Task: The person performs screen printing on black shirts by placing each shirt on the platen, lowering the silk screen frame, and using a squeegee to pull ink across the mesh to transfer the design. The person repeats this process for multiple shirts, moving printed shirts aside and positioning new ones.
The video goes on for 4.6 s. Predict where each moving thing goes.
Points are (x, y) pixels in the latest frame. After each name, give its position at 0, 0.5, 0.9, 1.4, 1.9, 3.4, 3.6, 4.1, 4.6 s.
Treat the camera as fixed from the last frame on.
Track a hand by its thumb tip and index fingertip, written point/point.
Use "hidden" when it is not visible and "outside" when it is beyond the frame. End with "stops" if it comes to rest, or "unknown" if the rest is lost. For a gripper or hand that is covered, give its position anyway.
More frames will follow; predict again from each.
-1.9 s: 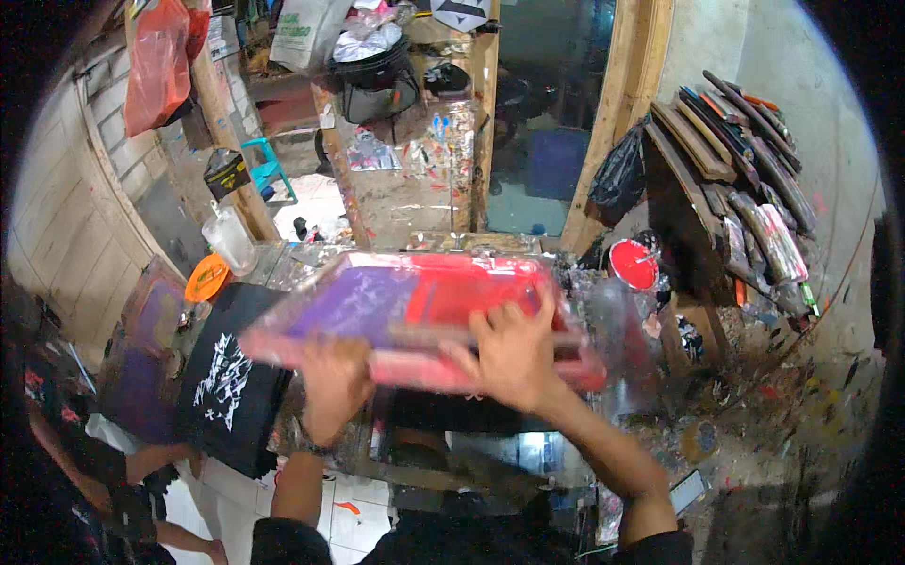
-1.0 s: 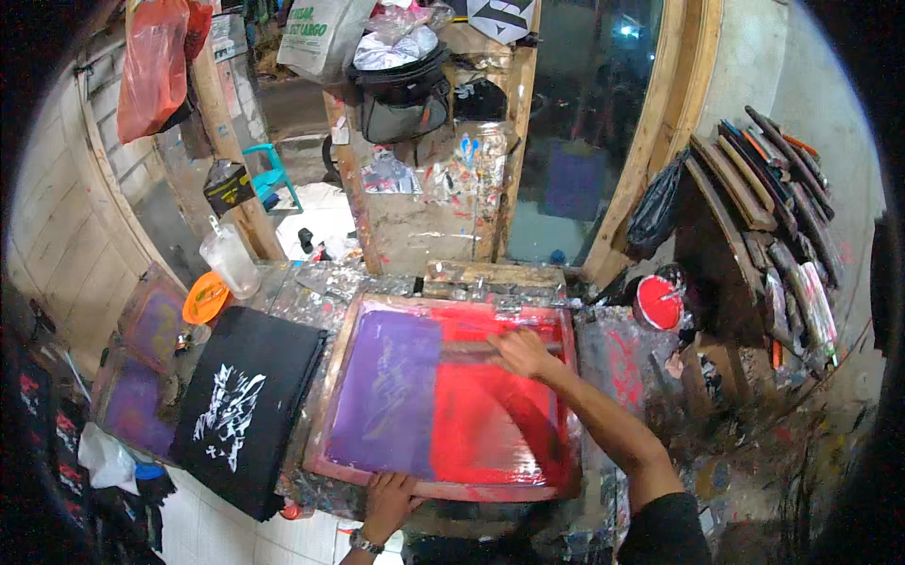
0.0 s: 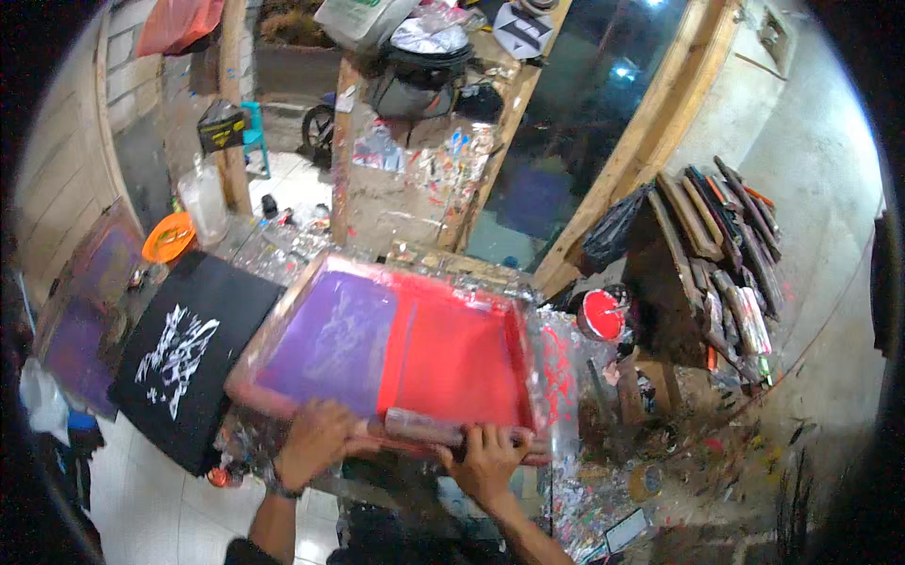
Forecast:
wooden silk screen frame with purple and red mesh: (396, 356) (412, 255) (442, 206) (442, 207) (437, 208) (457, 208) (473, 213) (488, 211) (452, 214)
wooden squeegee: (460, 432) (506, 223) hidden hidden hidden (522, 159) (522, 168) (538, 164) (516, 161)
black shirt panel with printed design: hidden (409, 378) (301, 351) (190, 351) (183, 359) hidden hidden hidden hidden
left hand: (375, 444)/(356, 423) (375, 458)/(378, 439) (217, 361)/(193, 326) (178, 452)/(170, 429) (205, 469)/(197, 448) (414, 315)/(415, 305) (417, 301)/(410, 294) (507, 331)/(496, 323) (379, 413)/(385, 411)
right hand: (440, 443)/(474, 428) (484, 222)/(526, 221) (532, 159)/(563, 160) (549, 149)/(561, 152) (549, 150)/(565, 152) (497, 154)/(532, 174) (495, 159)/(532, 182) (500, 151)/(534, 172) (498, 154)/(528, 172)

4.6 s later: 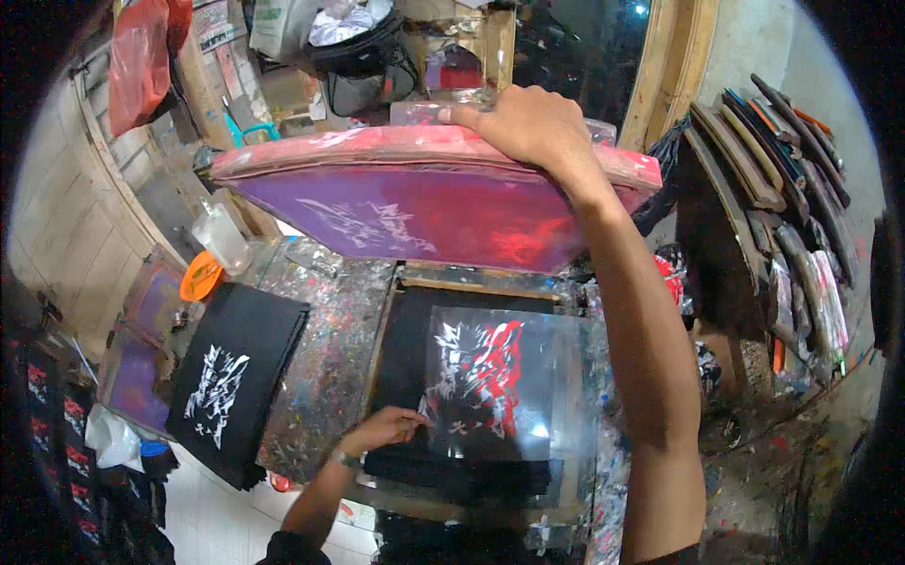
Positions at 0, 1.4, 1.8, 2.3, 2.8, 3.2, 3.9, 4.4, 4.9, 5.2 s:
wooden silk screen frame with purple and red mesh: (431, 205) (452, 209) (460, 205) (440, 272) (437, 374) (425, 373) (434, 380) (416, 364) (452, 239) (442, 225)
wooden squeegee: (495, 120) (511, 132) (507, 126) (500, 238) (479, 454) (489, 326) (485, 411) (481, 414) (512, 181) (523, 150)
black shirt panel with printed design: (467, 388) (490, 383) (488, 385) (484, 398) (484, 398) (484, 398) (484, 398) (484, 398) (486, 385) (395, 399)
left hand: (419, 417)/(428, 413) (442, 434)/(445, 401) (430, 427)/(436, 390) (411, 346)/(380, 291) (400, 470)/(385, 451) (399, 471)/(384, 452) (395, 480)/(382, 460) (380, 431)/(360, 410) (420, 453)/(424, 442) (319, 410)/(305, 384)
right hand: (461, 120)/(520, 130) (456, 128)/(515, 132) (460, 122)/(513, 120) (449, 239)/(508, 228) (471, 460)/(472, 444) (482, 340)/(490, 322) (476, 410)/(494, 401) (457, 422)/(501, 412) (460, 178)/(531, 185) (473, 145)/(539, 152)

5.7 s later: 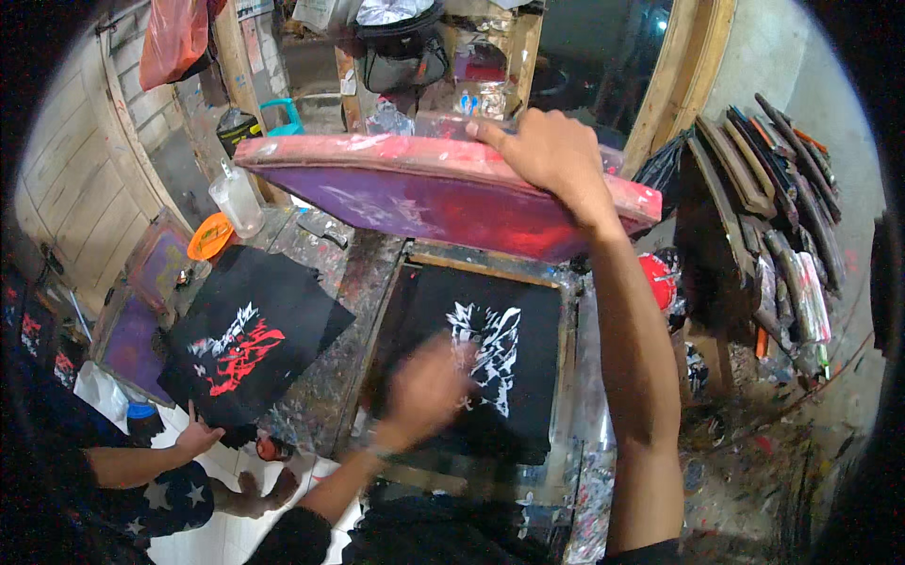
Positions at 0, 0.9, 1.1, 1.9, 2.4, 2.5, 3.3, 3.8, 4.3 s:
wooden silk screen frame with purple and red mesh: (445, 195) (448, 185) (450, 182) (456, 177) (456, 178) (452, 177) (422, 345) (416, 344) (428, 345)
wooden squeegee: (512, 138) (506, 122) (507, 119) (509, 113) (507, 113) (500, 112) (461, 425) (487, 272) (459, 426)
left hand: (459, 403)/(465, 366) (452, 417)/(446, 378) (451, 417)/(444, 378) (413, 398)/(420, 357) (407, 396)/(417, 357) (412, 394)/(418, 356) (383, 441)/(369, 422) stops
right hand: (464, 128)/(522, 144) (465, 114)/(520, 132) (467, 114)/(521, 132) (469, 104)/(512, 111) (466, 104)/(514, 115) (463, 106)/(514, 119) (454, 431)/(460, 414) (466, 288)/(485, 270) (443, 434)/(463, 419)

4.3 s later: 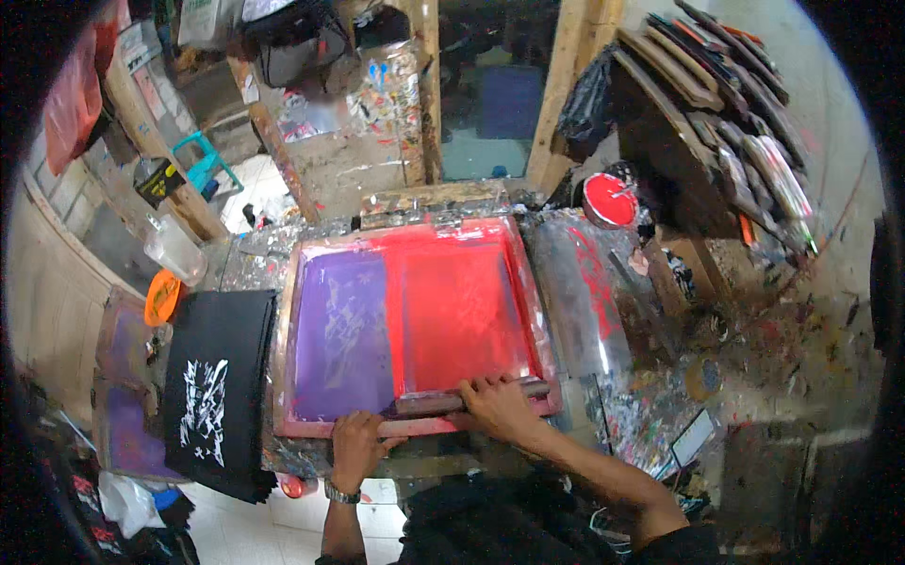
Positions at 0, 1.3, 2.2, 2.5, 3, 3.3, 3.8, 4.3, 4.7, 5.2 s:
wooden silk screen frame with purple and red mesh: (410, 328) (361, 166) (380, 158) (394, 144) (392, 145) (392, 142) (384, 147) (390, 283) (402, 329) (394, 329)
wooden squeegee: (470, 400) (444, 75) (429, 78) (436, 70) (427, 68) (427, 62) (422, 67) (460, 298) (462, 397) (445, 268)
black shirt panel with printed design: hidden (361, 377) (231, 379) (231, 379) (231, 379) hidden hidden hidden hidden hidden
black shirt panel with printed design: hidden (444, 296) (453, 324) (459, 322) (457, 327) (457, 326) (454, 332) (464, 395) stops
left hand: (401, 441)/(378, 428) (302, 424)/(287, 409) (454, 400)/(446, 359) (455, 407)/(447, 365) (455, 409)/(441, 370) (457, 408)/(442, 369) (425, 393)/(416, 363) (321, 363)/(312, 318) (399, 437)/(378, 424) (401, 437)/(380, 422)
right hand: (456, 412)/(471, 391) (397, 78)/(461, 80) (383, 76)/(447, 82) (382, 66)/(442, 74) (381, 65)/(434, 65) (380, 60)/(433, 58) (376, 60)/(429, 57) (417, 318)/(457, 284) (460, 405)/(458, 389) (445, 279)/(444, 257)

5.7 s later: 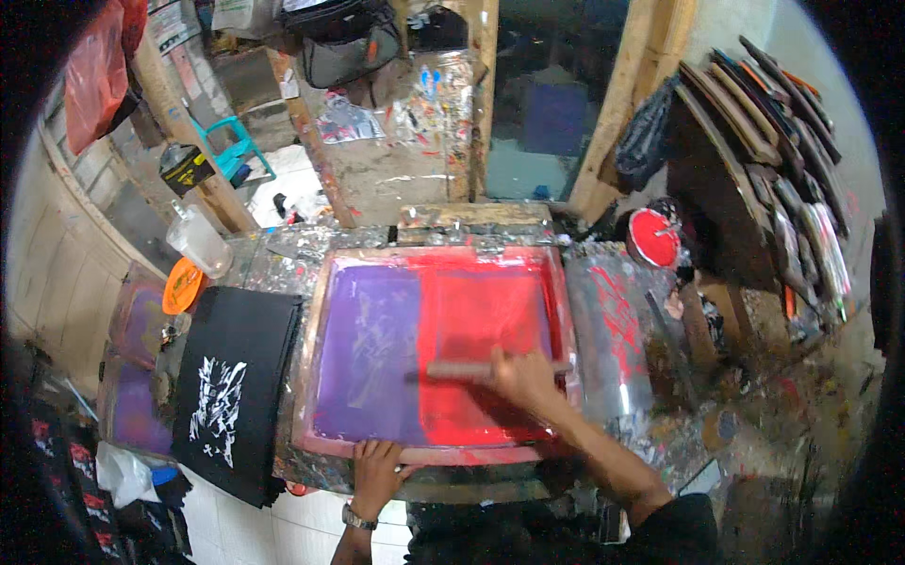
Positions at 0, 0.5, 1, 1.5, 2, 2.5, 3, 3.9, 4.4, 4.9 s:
wooden silk screen frame with purple and red mesh: (436, 353) (447, 340) (451, 207) (441, 177) (411, 160) (407, 179) (444, 168) (444, 161) (446, 163) (434, 209)
wooden squeegee: (495, 370) (514, 408) (513, 136) (510, 86) (462, 74) (491, 94) (498, 80) (493, 78) (491, 74) (503, 144)
black shirt panel with printed design: (502, 437) (502, 437) (502, 437) (489, 358) (315, 398) (222, 387) (222, 387) (222, 387) (222, 387) hidden
black shirt panel with printed design: hidden hidden hidden hidden (465, 384) (465, 384) (486, 360) (486, 354) (486, 352) (500, 368)
left hand: (415, 468)/(401, 449) (402, 429)/(379, 410) (555, 459)/(559, 436) (456, 442)/(454, 435) (265, 413)/(229, 392) (549, 412)/(556, 376) (452, 424)/(442, 385) unknown
right hand: (488, 374)/(507, 361) (483, 421)/(521, 403) (468, 135)/(535, 135) (479, 82)/(536, 86) (503, 63)/(549, 58) (460, 82)/(519, 95) (446, 74)/(507, 86) (451, 66)/(500, 76) (445, 69)/(495, 70) (456, 141)/(517, 147)

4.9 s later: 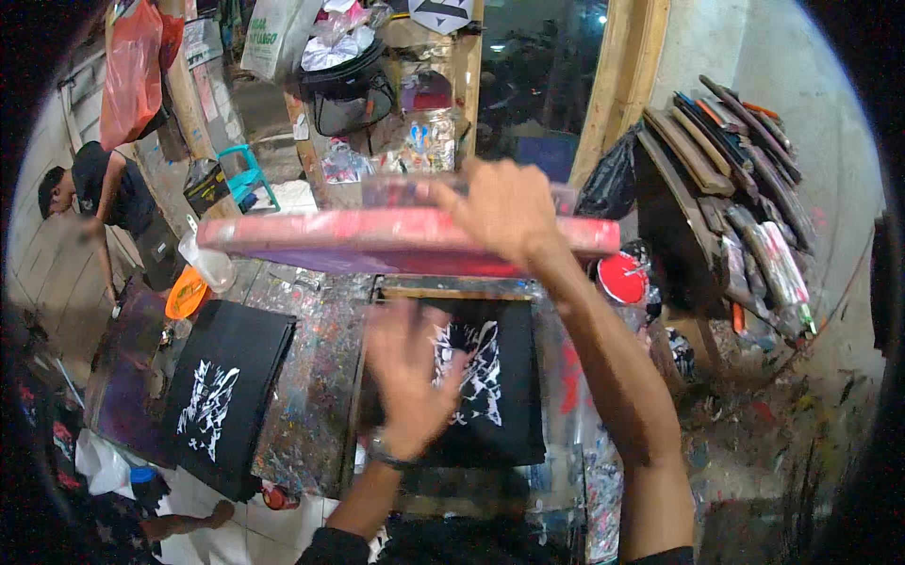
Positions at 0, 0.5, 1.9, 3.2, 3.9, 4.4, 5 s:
wooden silk screen frame with purple and red mesh: (410, 244) (412, 372) (406, 334) (382, 219) (419, 220) (425, 210) (426, 206)
wooden squeegee: (467, 195) (469, 445) (471, 336) (451, 148) (466, 154) (469, 147) (467, 139)
black shirt panel with printed design: (460, 379) (460, 379) (460, 379) (233, 396) (241, 383) stops
black shirt panel with printed design: hidden hidden hidden (421, 380) (455, 380) stops
left hand: (459, 358)/(439, 314) (394, 472)/(379, 455) (406, 406)/(390, 400) (149, 422)/(132, 403) (413, 436)/(409, 401) stops
right hand: (428, 191)/(480, 197) (463, 453)/(470, 440) (432, 350)/(480, 331) (417, 145)/(477, 151) (430, 149)/(477, 158) (428, 140)/(482, 151) (432, 134)/(475, 138)

